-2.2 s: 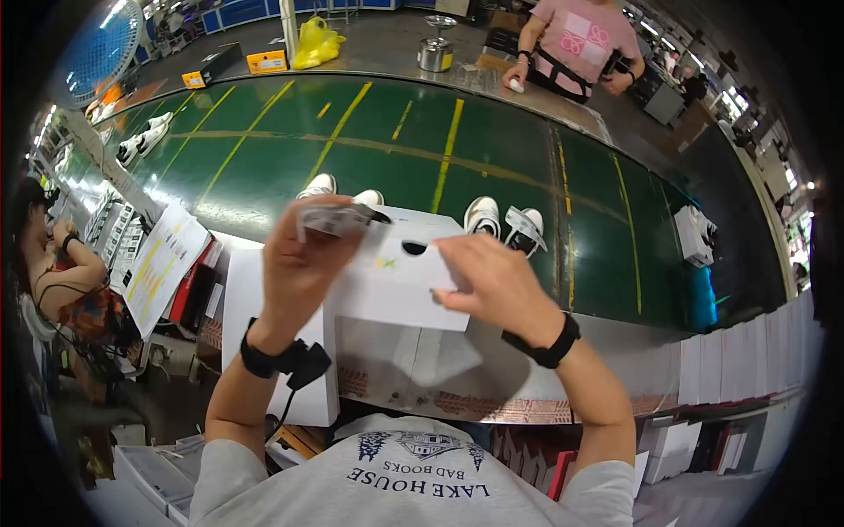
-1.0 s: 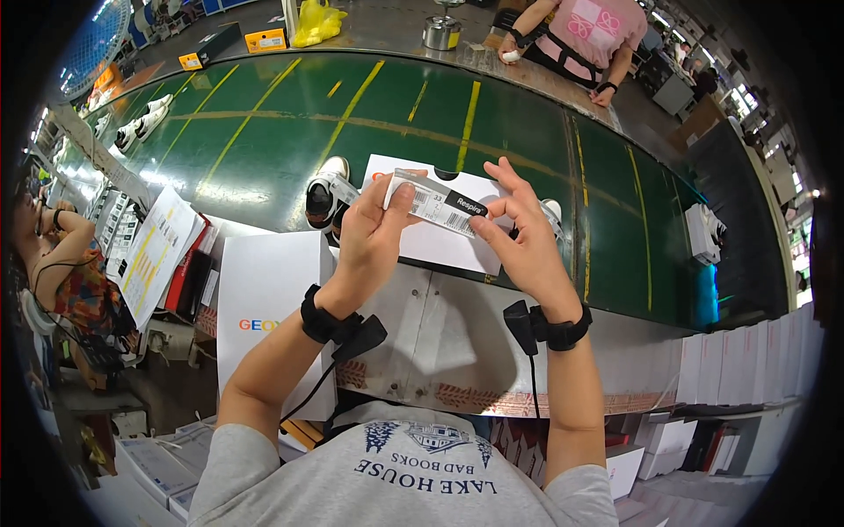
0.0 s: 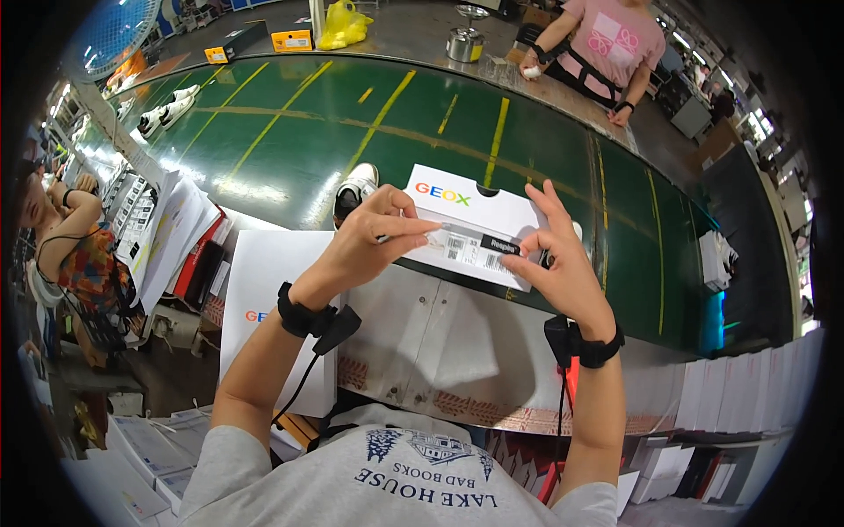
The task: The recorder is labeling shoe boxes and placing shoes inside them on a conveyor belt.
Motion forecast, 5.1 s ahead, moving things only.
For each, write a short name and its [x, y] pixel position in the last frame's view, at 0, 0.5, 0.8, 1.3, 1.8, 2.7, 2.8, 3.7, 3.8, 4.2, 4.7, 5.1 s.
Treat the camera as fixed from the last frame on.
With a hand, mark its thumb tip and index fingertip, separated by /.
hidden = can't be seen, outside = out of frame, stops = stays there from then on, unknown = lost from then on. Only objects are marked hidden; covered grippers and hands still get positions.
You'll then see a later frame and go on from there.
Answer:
white GEOX shoe box: [468, 227] [468, 227] [468, 227] [527, 232] [533, 232] [536, 247] [544, 245] [550, 163] [546, 158] [558, 152] stops
pair of white sneakers: [356, 194] [356, 194] [356, 194] [356, 194] [356, 194] [356, 194] [356, 194] [356, 194] [356, 194] [356, 194] [443, 164] [363, 155]
pair of white sneakers: [600, 248] [600, 248] [600, 248] [600, 248] [600, 248] [600, 248] [600, 248] [600, 248] [600, 248] [600, 248] [587, 259] [574, 257]
barcode label: [472, 249] [478, 255] [468, 255] [468, 255] [458, 257] [502, 272] [506, 270] [513, 214] [518, 227] [534, 219] stops
barcode label: [353, 187] [353, 187] [353, 187] [353, 187] [353, 187] [353, 187] [353, 187] [353, 187] [353, 187] [353, 187] [441, 156] [362, 147]
left hand: [421, 244]/[437, 226] [429, 251]/[446, 234] [424, 253]/[443, 235] [428, 251]/[442, 221] [478, 317]/[507, 273] [485, 246]/[466, 191] [487, 239]/[471, 190] [484, 179]/[496, 139] [475, 187]/[494, 165] [403, 285]/[417, 260] [406, 214]/[393, 199] [347, 195]/[342, 181]
right hand: [507, 265]/[529, 262] [515, 271]/[535, 268] [514, 275]/[534, 270] [526, 261]/[546, 245] [539, 234]/[538, 216] [539, 264]/[569, 213] [545, 263]/[578, 211] [553, 202]/[581, 187] [553, 220]/[564, 208] [518, 232]/[537, 212] [554, 291]/[576, 275] [549, 289]/[563, 279]

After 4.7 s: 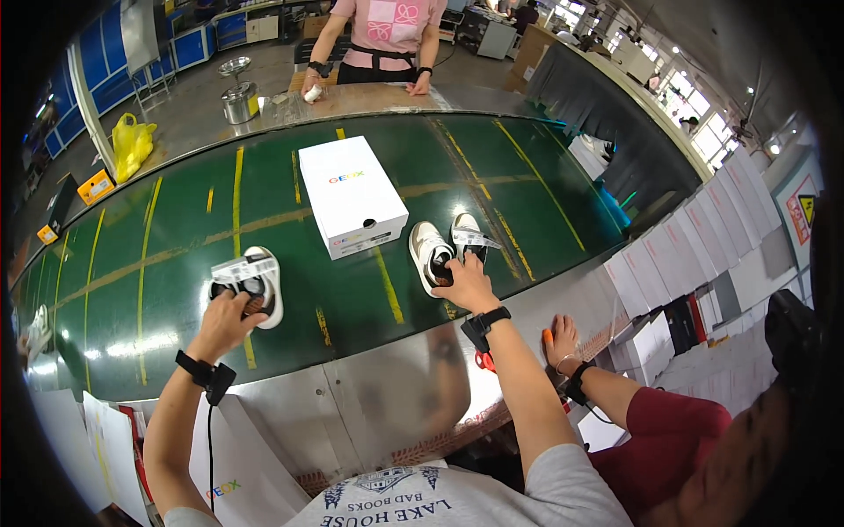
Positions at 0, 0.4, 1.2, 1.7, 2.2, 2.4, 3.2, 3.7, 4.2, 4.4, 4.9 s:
pair of white sneakers: [244, 289] [193, 294] [180, 298] [206, 285] stops
pair of white sneakers: [448, 253] [436, 257] [269, 275] [278, 280] [285, 275] [277, 279] [269, 282] [291, 274] [278, 280] [278, 279] [288, 278]
barcode label: [475, 240] [453, 245] [275, 254] [281, 268] [279, 275] [270, 275] [255, 284] hidden hidden hidden [264, 280]
barcode label: [244, 270] [189, 283] [171, 289] [184, 300] stops
stack of white shoe boxes: [686, 231] [686, 231] [686, 231] [686, 231] [686, 231] [686, 231] [686, 231] [686, 231] [688, 250] stops
left hand: [263, 317]/[245, 309] [210, 324]/[198, 313] [193, 331]/[182, 321] [259, 329]/[250, 307] [291, 306]/[285, 297] [279, 307]/[271, 299] [262, 320]/[257, 309] [276, 310]/[278, 293] [255, 317]/[253, 306] [256, 317]/[253, 306] [267, 311]/[263, 298]
right hand: [438, 292]/[451, 264] [434, 293]/[441, 276] [272, 314]/[275, 292] [336, 351]/[335, 339] [371, 347]/[371, 342] [422, 288]/[420, 286] [681, 263]/[681, 263] [688, 326]/[683, 324] [640, 314]/[639, 314] [642, 315]/[640, 316] [620, 310]/[619, 316]

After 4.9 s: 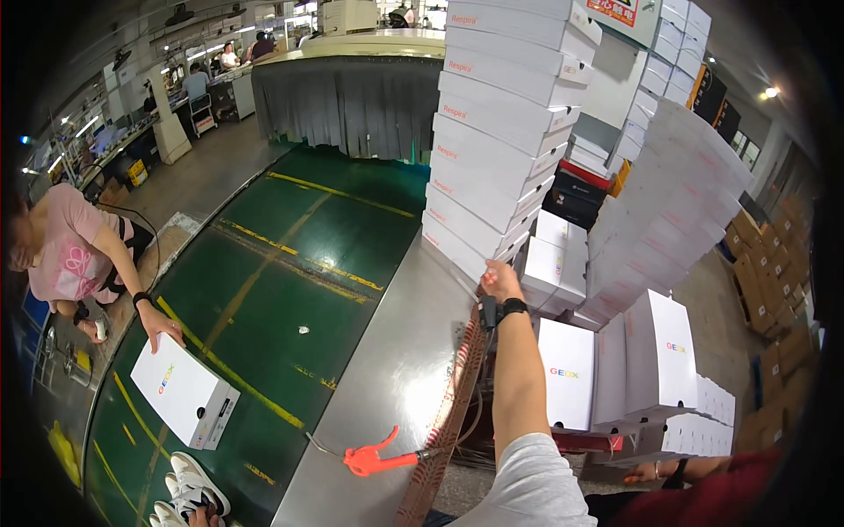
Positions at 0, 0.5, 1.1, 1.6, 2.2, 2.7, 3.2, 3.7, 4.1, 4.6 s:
white GEOX shoe box: [517, 13] [549, 24] [503, 18] [480, 11] [284, 177] [231, 477] [225, 467] [233, 472] [242, 427] [242, 420]
white GEOX shoe box: [514, 59] [533, 86] [515, 89] stops
pair of white sneakers: [196, 487] [199, 480] [200, 487] [201, 489] [210, 506] stops
barcode label: [190, 498] [190, 484] [193, 488] [193, 488] [193, 487] [180, 482] [174, 497] [202, 463] [236, 430] [257, 423]
stack of white shoe boxes: [501, 145] [512, 166] [475, 213] stops
left hand: [213, 516]/[205, 507] [211, 508]/[202, 499] [217, 512]/[207, 497] [220, 513]/[210, 502] [209, 506]/[200, 498] [179, 480]/[171, 473] [154, 514]/[141, 496] [196, 481]/[182, 465] [205, 441]/[203, 436] [229, 443]/[225, 436]
right hand: [487, 259]/[492, 264] [441, 282]/[447, 283] [359, 314]/[364, 312] [520, 7]/outside [402, 233]/[399, 166] [248, 471]/[234, 459] [235, 467]/[223, 460] [243, 462]/[227, 453] [267, 439]/[260, 412] [285, 417]/[287, 406]

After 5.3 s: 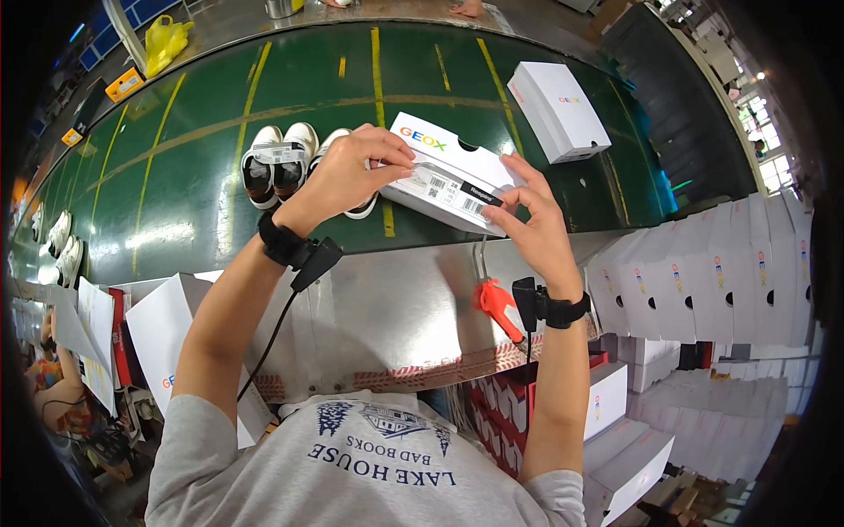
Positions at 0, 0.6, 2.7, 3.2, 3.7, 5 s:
white GEOX shoe box: [446, 175] [460, 166] [418, 110] stops
white GEOX shoe box: [792, 269] [792, 269] [792, 269] [798, 240] [801, 204] [235, 236]
barcode label: [452, 190] [467, 186] [417, 155] stops
barcode label: [277, 154] [277, 154] [334, 239] [332, 251] [213, 180] [117, 303]
left hand: [403, 172]/[407, 168] [454, 214]/[480, 187] [395, 192]/[389, 175] [318, 259]/[316, 246] [207, 220]/[206, 206] [159, 242]/[180, 214]
right hand: [491, 213]/[505, 216] [517, 189]/[520, 166] unknown

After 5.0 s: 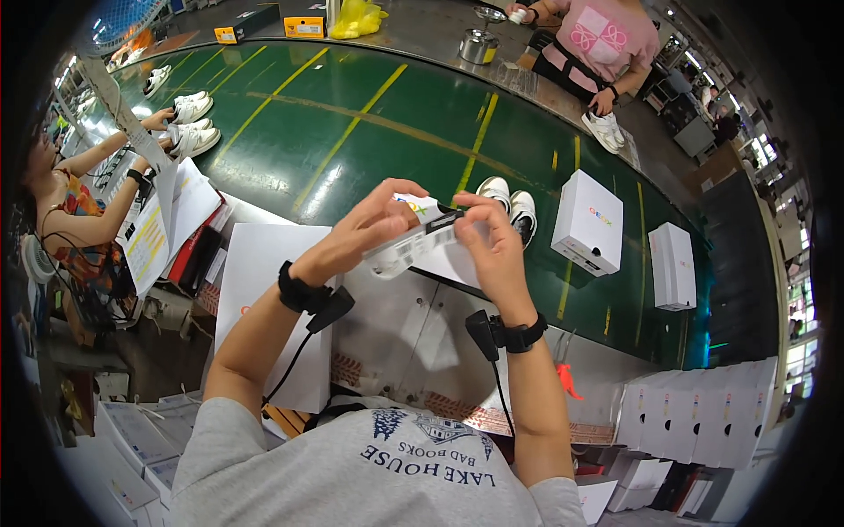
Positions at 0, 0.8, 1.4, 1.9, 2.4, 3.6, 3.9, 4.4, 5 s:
white GEOX shoe box: [442, 244] [459, 238] [459, 238] [459, 238] [475, 243] [491, 269] [483, 203] [480, 194] [483, 187]
pair of white sneakers: [508, 211] [508, 211] [508, 211] [508, 211] [508, 211] [508, 211] [508, 211] [556, 226] [504, 147]
barcode label: [415, 245] [452, 228] [462, 256] [476, 259] [487, 264] [498, 295] [480, 250] [473, 240] [473, 221]
left hand: [400, 209]/[423, 200] [408, 208]/[406, 207] [410, 245]/[417, 239] [419, 248]/[426, 242] [424, 255]/[428, 236] [430, 263]/[425, 217] [417, 225]/[414, 175] [462, 223]/[455, 176] [367, 226]/[366, 196]
right hand: [450, 231]/[456, 230] [484, 241]/[496, 239] [489, 273]/[504, 275] [499, 272]/[511, 276] [505, 276]/[520, 263] [514, 279]/[540, 249] [499, 251]/[521, 226] [530, 241]/[545, 243] [494, 175]/[513, 161]

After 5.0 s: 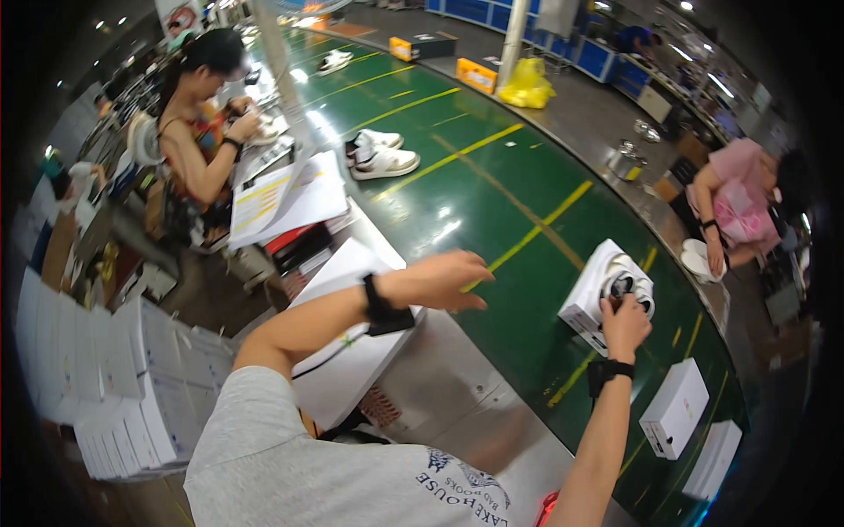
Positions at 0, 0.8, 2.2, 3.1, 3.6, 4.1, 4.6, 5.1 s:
large white GEOX shoe box: [350, 336] [449, 326] [355, 351] [362, 352] [345, 348] [347, 316] [357, 338] [376, 314]
pair of white sneakers: [626, 286] [607, 349] [607, 349] [607, 349] [607, 349] [607, 349] hidden hidden
left hand: [479, 306]/[490, 278] [381, 330]/[394, 302] [380, 375]/[349, 319] [312, 370]/[299, 317] [329, 376]/[304, 322] [315, 350]/[310, 322] [316, 339]/[356, 339] [340, 343]/[344, 315]
right hand: [605, 306]/[626, 300] [491, 358]/[495, 347] [379, 371]/[419, 300] [499, 381]/[521, 338] [419, 352]/[425, 300] [379, 333]/[405, 280] [401, 369]/[423, 325] [448, 377]/[455, 355]

